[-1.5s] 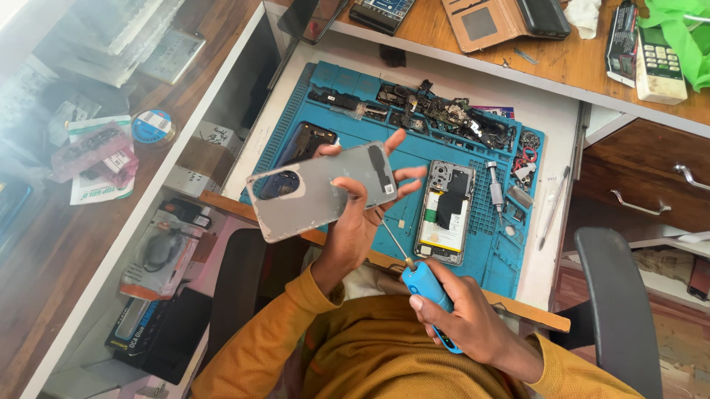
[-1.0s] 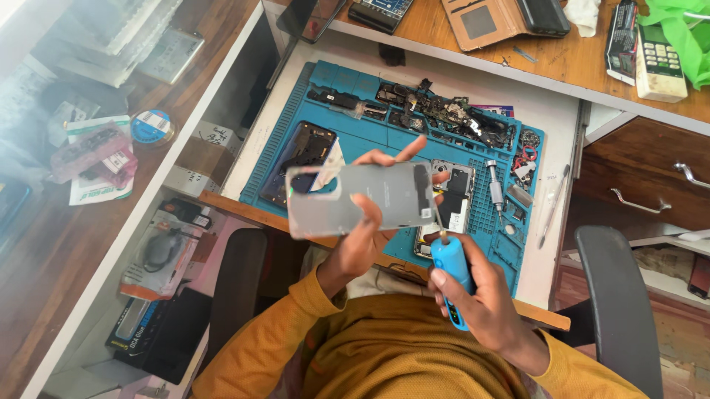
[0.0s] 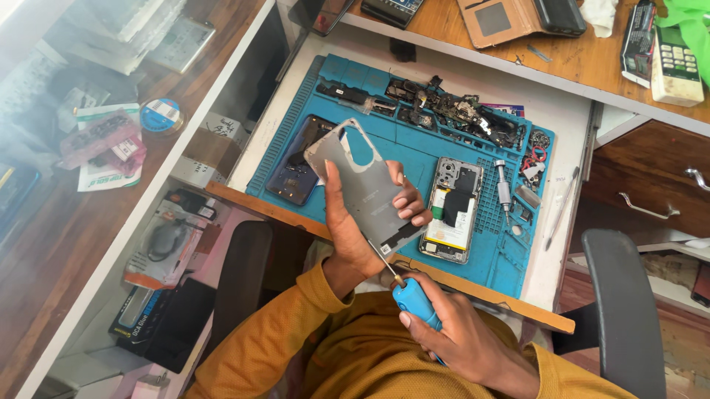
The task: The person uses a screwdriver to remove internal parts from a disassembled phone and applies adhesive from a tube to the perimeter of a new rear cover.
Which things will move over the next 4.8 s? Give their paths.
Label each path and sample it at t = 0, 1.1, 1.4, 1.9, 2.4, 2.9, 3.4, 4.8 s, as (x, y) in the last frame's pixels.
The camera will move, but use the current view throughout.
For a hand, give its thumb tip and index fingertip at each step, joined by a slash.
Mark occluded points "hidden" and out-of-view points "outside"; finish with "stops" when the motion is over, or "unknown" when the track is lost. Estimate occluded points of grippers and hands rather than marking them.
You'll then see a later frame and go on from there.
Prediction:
grey phone rear cover: (367, 188) (382, 198) (381, 197) (382, 198) (423, 237) (431, 211) (354, 173) (350, 169)
blue electric screwdriver tool: (420, 311) (434, 298) (434, 299) (431, 301) (527, 236) (512, 244) (450, 295) (425, 325)
left hand: (321, 165)/(391, 184) (342, 173)/(409, 198) (335, 173)/(409, 198) (323, 175)/(416, 198) (430, 222)/(442, 169) (474, 268)/(460, 160) (352, 158)/(408, 169) (338, 156)/(395, 181)
right hand: (403, 316)/(398, 283) (415, 300)/(412, 264) (415, 303)/(412, 266) (412, 306)/(410, 270) (501, 228)/(514, 193) (495, 223)/(496, 201) (428, 294)/(418, 257) (407, 325)/(390, 299)

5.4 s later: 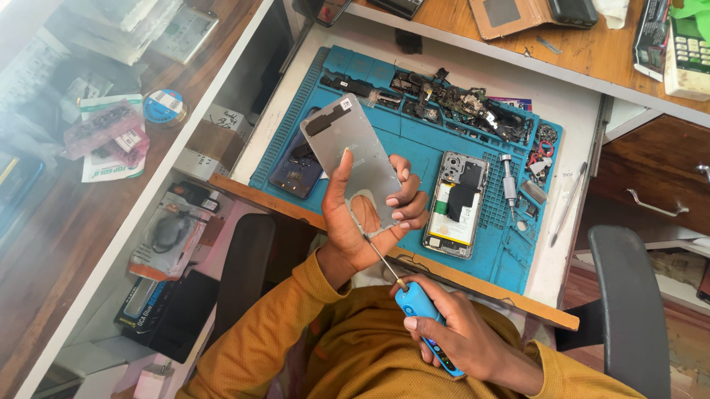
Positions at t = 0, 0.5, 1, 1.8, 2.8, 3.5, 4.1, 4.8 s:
grey phone rear cover: (355, 163) (360, 169) (363, 170) (350, 162) (352, 161) (369, 165) (383, 173) (388, 176)
blue electric screwdriver tool: (427, 324) (427, 322) (429, 318) (431, 315) (448, 293) (454, 288) (462, 281) (463, 278)
left hand: (344, 149)/(398, 180) (350, 152)/(403, 182) (354, 156)/(407, 188) (339, 146)/(386, 180) (336, 142)/(399, 164) (352, 144)/(432, 164) (371, 151)/(451, 180) (370, 157)/(461, 180)
right hand: (408, 321)/(394, 297) (407, 319)/(393, 295) (411, 312)/(398, 286) (415, 308)/(403, 282) (429, 283)/(419, 259) (435, 277)/(426, 251) (441, 271)/(438, 240) (442, 269)/(440, 234)

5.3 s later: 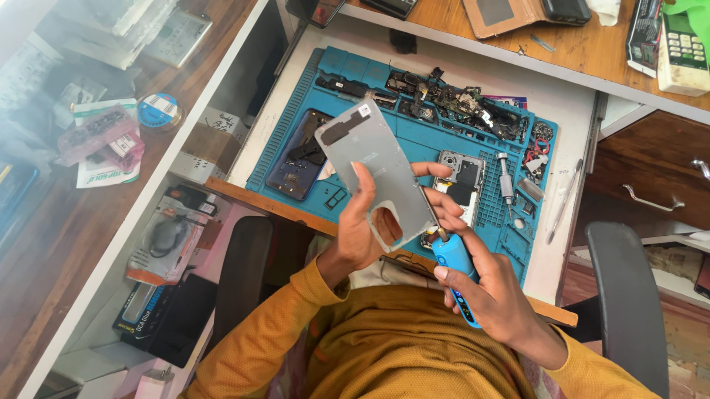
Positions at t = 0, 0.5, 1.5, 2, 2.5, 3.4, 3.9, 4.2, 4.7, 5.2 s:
grey phone rear cover: (375, 174) (354, 161) (369, 162) (397, 181) (406, 184) (395, 180) (395, 179) (411, 189) (424, 200) (427, 203)
blue electric screwdriver tool: (459, 276) (460, 277) (483, 259) (468, 264) (472, 263) (460, 269) (470, 262) (476, 259) (481, 257) (483, 254)
left hand: (354, 158)/(446, 169) (325, 147)/(419, 150) (381, 162)/(418, 139) (407, 179)/(436, 153) (408, 183)/(448, 164) (391, 172)/(438, 154) (389, 173)/(437, 155) (407, 185)/(453, 168) (426, 198)/(462, 180) (432, 205)/(462, 184)
right hand: (439, 268)/(439, 230) (437, 273)/(434, 242) (455, 253)/(455, 226) (446, 261)/(446, 229) (452, 257)/(454, 224) (438, 269)/(440, 239) (447, 261)/(451, 228) (454, 254)/(460, 223) (459, 250)/(466, 223) (461, 248)/(467, 220)

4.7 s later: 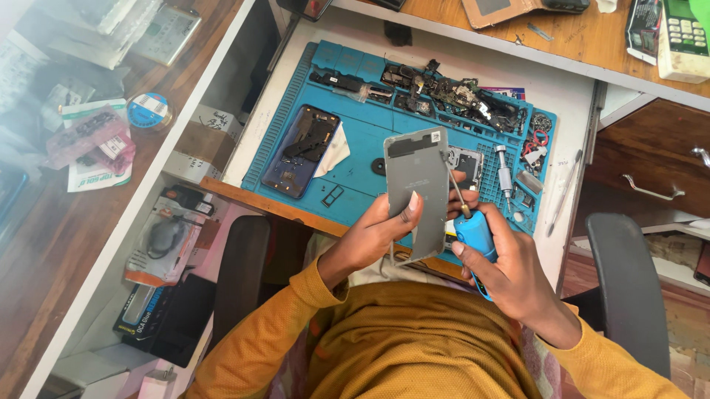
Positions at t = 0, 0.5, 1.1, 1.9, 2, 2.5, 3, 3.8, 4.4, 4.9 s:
grey phone rear cover: (419, 194) (423, 197) (421, 207) (391, 171) stops
blue electric screwdriver tool: (478, 250) (480, 248) (502, 237) (472, 277) (469, 281) (445, 276) (443, 282) (556, 173) outside (616, 5)
left hand: (421, 192)/(458, 174) (427, 200)/(458, 177) (425, 206)/(446, 180) (447, 212)/(470, 190) (439, 201)/(465, 190) (413, 213)/(429, 218) (400, 210)/(415, 215) (404, 191)/(419, 180) (428, 190)/(444, 203) (430, 191)/(446, 192)
right hand: (456, 244)/(463, 217) (458, 242)/(464, 213) (477, 227)/(484, 196) (465, 239)/(445, 229) (459, 245)/(439, 228) (433, 273)/(433, 232) (426, 278)/(424, 249) (546, 157)/(559, 97) outside (461, 152)/(462, 151)

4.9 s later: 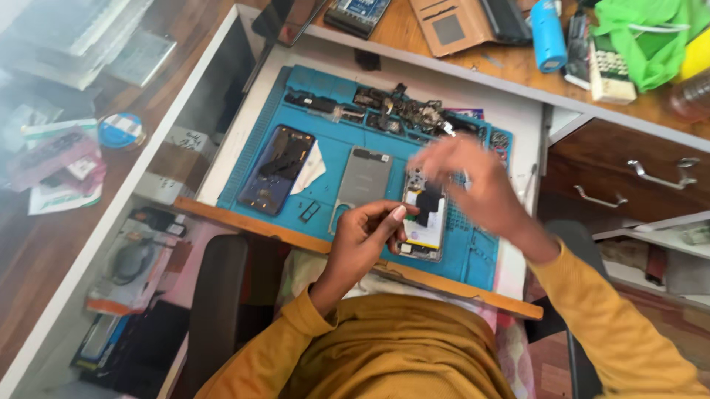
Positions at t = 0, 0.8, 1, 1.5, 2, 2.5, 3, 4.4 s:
grey phone rear cover: (361, 190) (361, 190) (361, 190) (358, 194) (421, 210) (320, 178) (281, 195) (362, 229)
black oval camera lens cover: (359, 189) (359, 189) (359, 189) (359, 189) (359, 189) (359, 189) (359, 181) (402, 207)
left hand: (401, 213)/(415, 213) (392, 217)/(389, 207) (381, 220)/(373, 191) (366, 219)/(363, 183) (384, 237)/(400, 217) (323, 190)/(281, 144) (271, 172)/(276, 141) (370, 207)/(388, 190)
right hand: (427, 176)/(428, 176) (579, 173)/(568, 178) (563, 187)/(578, 175) (529, 174)/(534, 163) (430, 201)/(437, 165) (368, 211)/(369, 202) (363, 189)/(363, 174) (407, 223)/(396, 184)

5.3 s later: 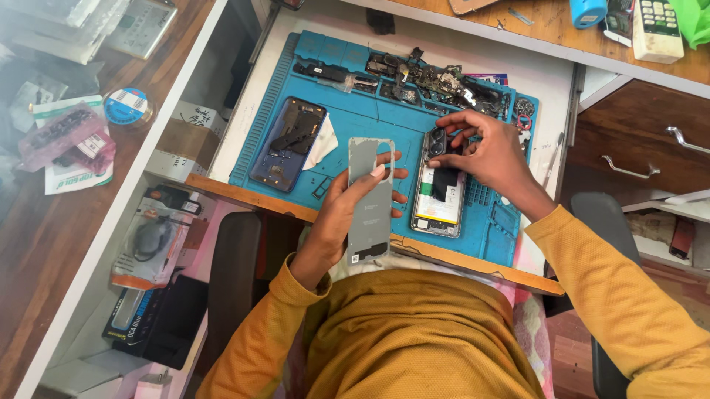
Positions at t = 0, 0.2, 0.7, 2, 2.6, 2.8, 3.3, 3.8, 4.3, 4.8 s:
grey phone rear cover: (371, 201) (372, 201) (373, 202) (377, 203) (380, 205) (379, 205) (347, 182) (340, 175) (358, 183) (342, 178)
black and red adhesive tube: (619, 20) (619, 20) (619, 20) (619, 20) (619, 20) (619, 20) (619, 20) (619, 20) (619, 20) (689, 6)
left hand: (379, 169)/(398, 154) (380, 170)/(399, 156) (382, 171)/(400, 156) (386, 171)/(403, 157) (384, 168)/(404, 160) (369, 158)/(402, 154) (312, 153)/(348, 157) (346, 164)/(374, 157) (352, 163)/(392, 171) (320, 155)/(375, 164)
right hand: (433, 166)/(439, 128) (443, 169)/(444, 127) (434, 158)/(435, 132) (433, 156)/(433, 135) (442, 149)/(442, 134) (441, 148)/(438, 133) (402, 205)/(392, 201) (440, 164)/(432, 163) (572, 85)/(598, 53) outside

